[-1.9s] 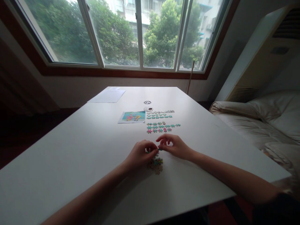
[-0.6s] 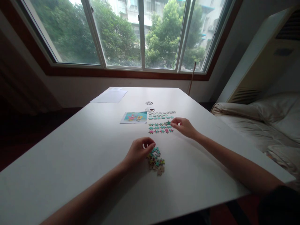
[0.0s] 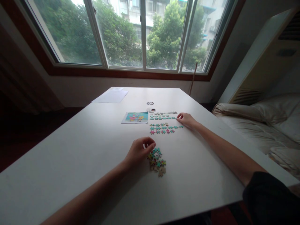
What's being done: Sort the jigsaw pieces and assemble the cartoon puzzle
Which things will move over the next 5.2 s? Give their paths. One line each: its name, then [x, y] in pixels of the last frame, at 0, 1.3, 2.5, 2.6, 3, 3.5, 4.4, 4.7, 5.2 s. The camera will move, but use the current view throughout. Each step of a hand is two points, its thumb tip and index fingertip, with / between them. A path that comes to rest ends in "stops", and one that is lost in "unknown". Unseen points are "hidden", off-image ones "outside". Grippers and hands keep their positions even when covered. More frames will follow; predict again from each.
teal jigsaw piece: hidden [160, 151] [162, 145] [162, 145] [161, 146] [175, 126] [184, 120] stops
right hand: [178, 119]/[178, 118] [161, 154]/[160, 150] [162, 147]/[162, 143] [163, 145]/[163, 143] [162, 148]/[163, 150] [174, 128]/[174, 132] [184, 120]/[185, 121] [182, 119]/[182, 118] [181, 118]/[181, 117]

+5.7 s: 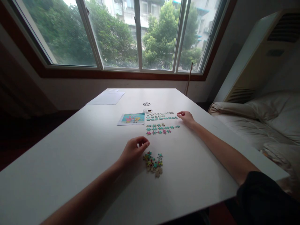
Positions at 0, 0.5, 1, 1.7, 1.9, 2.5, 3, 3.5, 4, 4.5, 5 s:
teal patterned jigsaw piece: [160, 156] [160, 156] [160, 148] [155, 143] [156, 144] [158, 139] [161, 129] [169, 124] stops
left hand: [149, 142]/[149, 146] [149, 143]/[149, 147] [154, 148]/[154, 150] [153, 144]/[152, 147] [154, 144]/[153, 147] [149, 141]/[149, 144] [147, 141]/[148, 144] [147, 141]/[147, 144] [147, 141]/[147, 144] [146, 151]/[151, 154] [142, 152]/[143, 151]
right hand: [177, 115]/[177, 115] [164, 160]/[157, 155] [161, 149]/[162, 147] [159, 141]/[160, 143] [159, 143]/[160, 145] [161, 138]/[163, 141] [164, 129]/[165, 131] [169, 123]/[170, 124] [168, 123]/[167, 123] [162, 143]/[161, 144] [161, 146]/[160, 146]

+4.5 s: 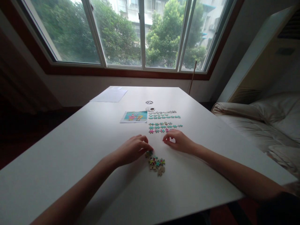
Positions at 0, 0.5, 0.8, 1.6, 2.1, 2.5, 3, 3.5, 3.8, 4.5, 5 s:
green patterned jigsaw piece: [151, 152] [148, 150] [152, 147] [162, 136] [167, 127] [175, 120] [174, 123] stops
yellow-green jigsaw piece: [147, 156] [147, 156] [147, 156] [147, 156] [147, 156] [147, 156] [147, 156] [147, 157] [145, 157] [145, 153] [158, 142]
left hand: [149, 149]/[154, 152] [145, 150]/[146, 150] [148, 148]/[147, 149] [151, 146]/[153, 141] [147, 145]/[148, 146] [146, 149]/[149, 149] [147, 155]/[149, 153] [146, 157]/[148, 156] [144, 157]/[144, 157] [143, 154]/[142, 152] [159, 144]/[156, 143]
right hand: [165, 142]/[164, 143] [164, 144]/[163, 145] [163, 147]/[162, 148] [167, 136]/[167, 138] [171, 127]/[172, 129] [177, 120]/[179, 122] [176, 122]/[174, 122] [175, 122]/[174, 122] [173, 124]/[172, 124] [163, 148]/[161, 149] [162, 147]/[161, 147]

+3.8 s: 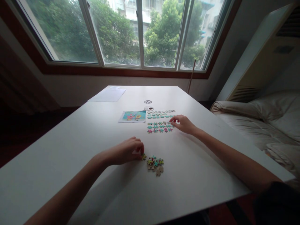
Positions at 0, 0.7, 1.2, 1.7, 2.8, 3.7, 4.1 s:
yellow-green jigsaw piece: [143, 157] [143, 153] [156, 142] [160, 139] [176, 121] [175, 122] hidden
left hand: [142, 157]/[142, 157] [141, 154]/[140, 152] [157, 144]/[154, 143] [157, 144]/[155, 144] [147, 141]/[147, 142] [147, 148]/[149, 149] [151, 163]/[152, 160]
right hand: [171, 123]/[170, 123] [161, 148]/[159, 149] [160, 147]/[159, 147] [163, 140]/[164, 141] [177, 122]/[178, 124] [177, 120]/[176, 120] [170, 131]/[168, 132]

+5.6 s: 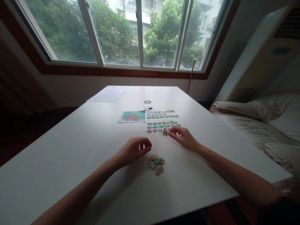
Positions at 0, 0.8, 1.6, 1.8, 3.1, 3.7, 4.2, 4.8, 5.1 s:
yellow multicolored jigsaw piece: [165, 133] [180, 122] stops
teal and green jigsaw piece: [157, 161] [157, 161] [157, 161] [157, 160] [158, 145] [166, 134] [170, 113] [167, 114] [166, 114]
left hand: [150, 148]/[151, 149] [149, 147]/[150, 149] [154, 157]/[156, 155] [154, 162]/[157, 159] [159, 150]/[157, 146] [153, 146]/[154, 146] [151, 147]/[153, 148] stops
right hand: [168, 133]/[169, 135] [183, 121]/[182, 121] [182, 120]/[180, 120] [181, 121]/[180, 121] [160, 144]/[160, 146] [168, 133]/[169, 136] [171, 114]/[171, 115] [169, 113]/[169, 115] [168, 113]/[170, 115]

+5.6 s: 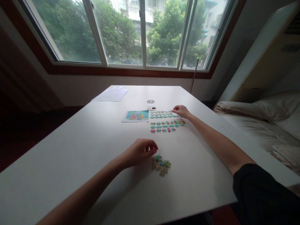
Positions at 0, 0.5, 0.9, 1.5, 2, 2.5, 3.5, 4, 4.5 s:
teal jigsaw piece: [158, 157] [159, 157] [162, 148] [159, 143] [167, 129] [166, 124] [175, 114] stops
left hand: [156, 151]/[158, 152] [158, 160]/[161, 157] [161, 148]/[160, 149] [160, 143]/[158, 144] [156, 144]/[155, 145] [155, 143]/[154, 145] stops
right hand: [172, 111]/[173, 112] [166, 141]/[168, 140] [165, 146]/[166, 145] [163, 143]/[163, 144] [171, 129]/[173, 131] [169, 125]/[170, 126] [176, 114]/[177, 115] stops

